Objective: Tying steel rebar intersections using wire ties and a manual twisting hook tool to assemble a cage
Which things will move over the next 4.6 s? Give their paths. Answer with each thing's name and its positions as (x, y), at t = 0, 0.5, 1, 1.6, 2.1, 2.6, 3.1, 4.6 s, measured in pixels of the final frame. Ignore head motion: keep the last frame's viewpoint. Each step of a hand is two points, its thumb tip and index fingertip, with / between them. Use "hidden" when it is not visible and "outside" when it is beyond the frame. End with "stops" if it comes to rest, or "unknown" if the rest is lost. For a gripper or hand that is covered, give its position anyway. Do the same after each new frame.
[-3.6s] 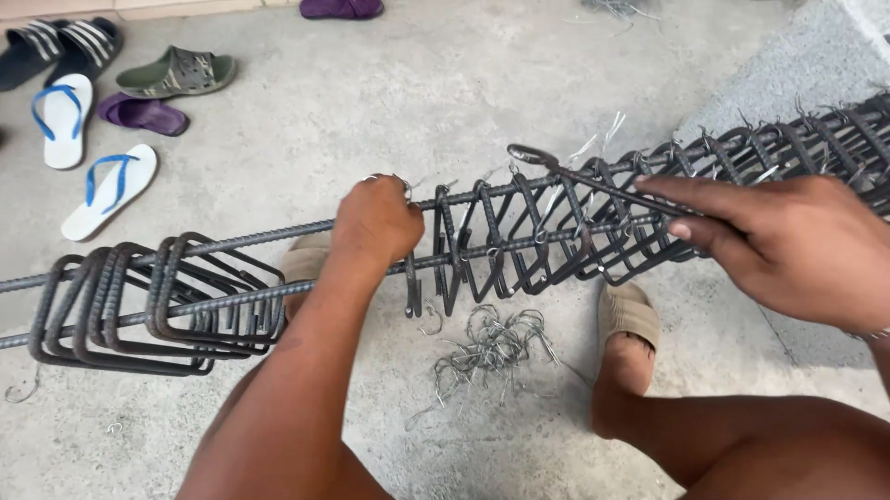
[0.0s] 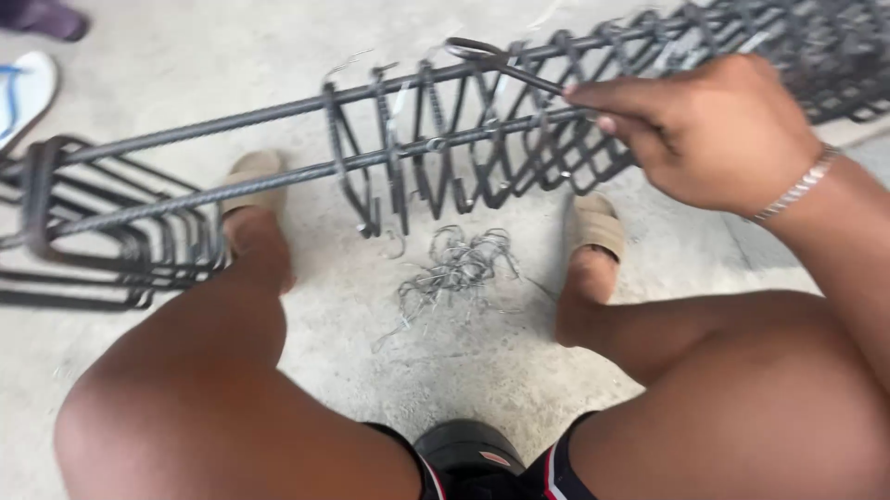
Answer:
steel wire-twisting hook tool: (535, 79) (524, 75) (491, 64) (486, 107) (509, 160) (523, 99) outside (404, 108)
right hand: (622, 111)/(585, 91) (613, 109)/(590, 90) (592, 127)/(561, 102) (563, 171)/(537, 133) (615, 226)/(583, 177) (610, 173)/(595, 127) outside (501, 182)/(456, 147)

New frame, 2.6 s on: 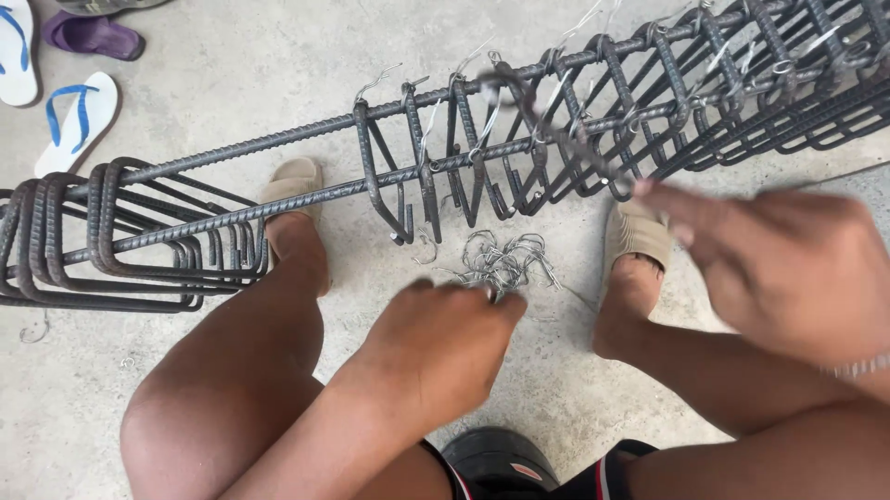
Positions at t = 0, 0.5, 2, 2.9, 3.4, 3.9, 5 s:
steel wire-twisting hook tool: (572, 143) outside (444, 154) (458, 147) (449, 139) hidden hidden
left hand: (466, 327)/(493, 311) (541, 187)/(498, 57) (346, 130)/(335, 67) (338, 132)/(332, 76) (366, 142)/(361, 75) (485, 199)/(480, 86) (500, 196)/(476, 94)
right hand: (669, 225)/(653, 177) (810, 27)/outside (545, 229)/(498, 195) (547, 230)/(497, 179) (554, 211)/(510, 175) (810, 44)/(779, 44) (778, 28)/(753, 34)

